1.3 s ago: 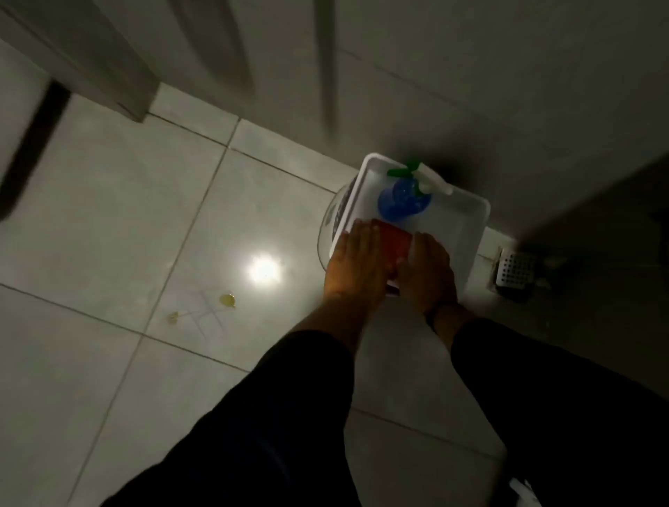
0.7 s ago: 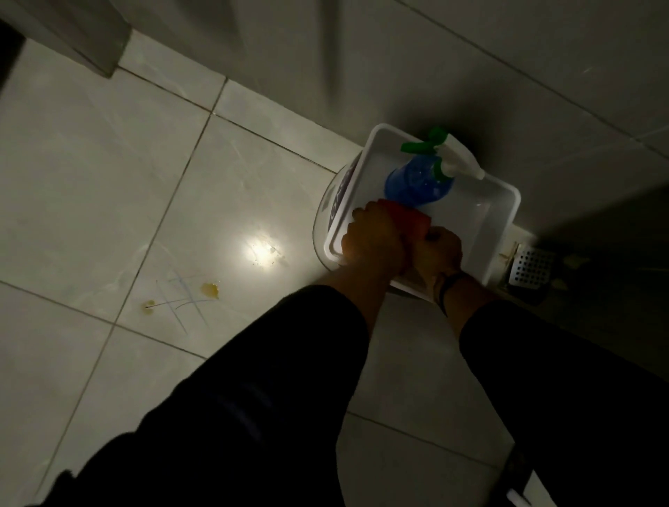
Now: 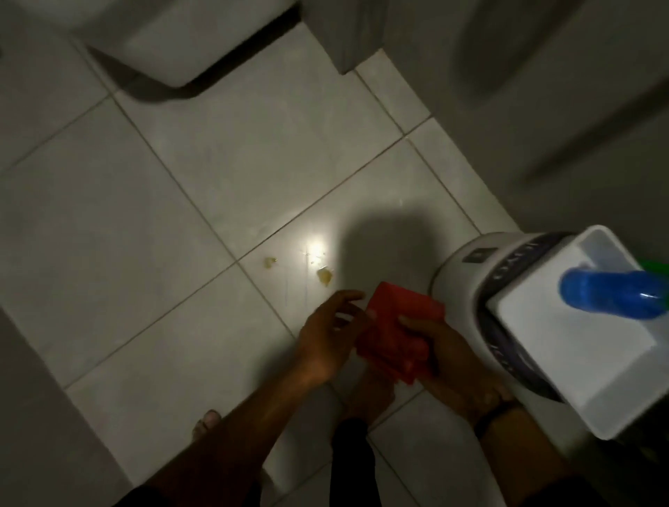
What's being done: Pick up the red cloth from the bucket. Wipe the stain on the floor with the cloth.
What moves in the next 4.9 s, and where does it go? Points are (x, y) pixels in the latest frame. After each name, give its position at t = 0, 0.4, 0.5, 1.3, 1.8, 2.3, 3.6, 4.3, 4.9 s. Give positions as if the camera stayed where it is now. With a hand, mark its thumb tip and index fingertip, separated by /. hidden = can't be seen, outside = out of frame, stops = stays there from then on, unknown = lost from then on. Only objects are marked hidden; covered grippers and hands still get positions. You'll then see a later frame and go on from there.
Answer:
red cloth: (398, 330) (339, 235) (341, 209) (294, 299) (282, 299) (296, 334) (316, 231) (260, 252) (317, 225)
left hand: (358, 311)/(352, 296) (242, 298)/(222, 281) (244, 293)/(225, 274) (249, 291)/(231, 270) stops
right hand: (387, 320)/(377, 308) (328, 238)/(333, 220) (337, 220)/(344, 200) (289, 319)/(280, 291) (283, 321)/(271, 296) (291, 352)/(280, 325) (295, 240)/(309, 213) (257, 266)/(250, 240) (306, 237)/(320, 212)

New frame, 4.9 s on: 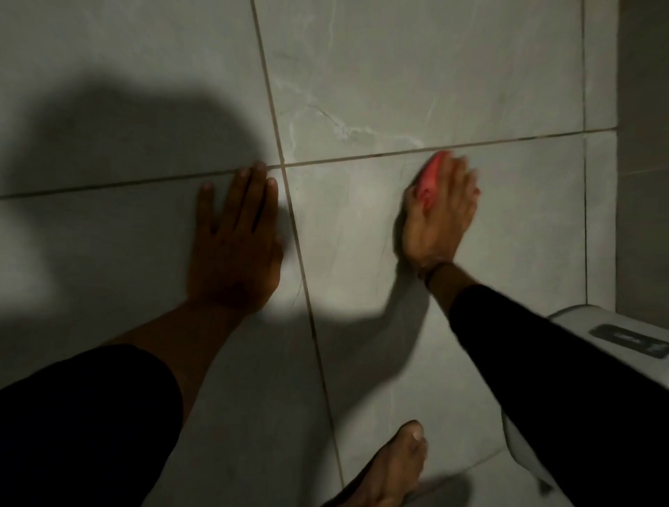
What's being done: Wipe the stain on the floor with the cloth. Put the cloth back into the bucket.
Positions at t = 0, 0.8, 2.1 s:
red cloth: (441, 183) outside outside
left hand: (275, 231)/(264, 178) (579, 461)/outside outside
right hand: (414, 193)/(452, 166) outside/(585, 506) outside

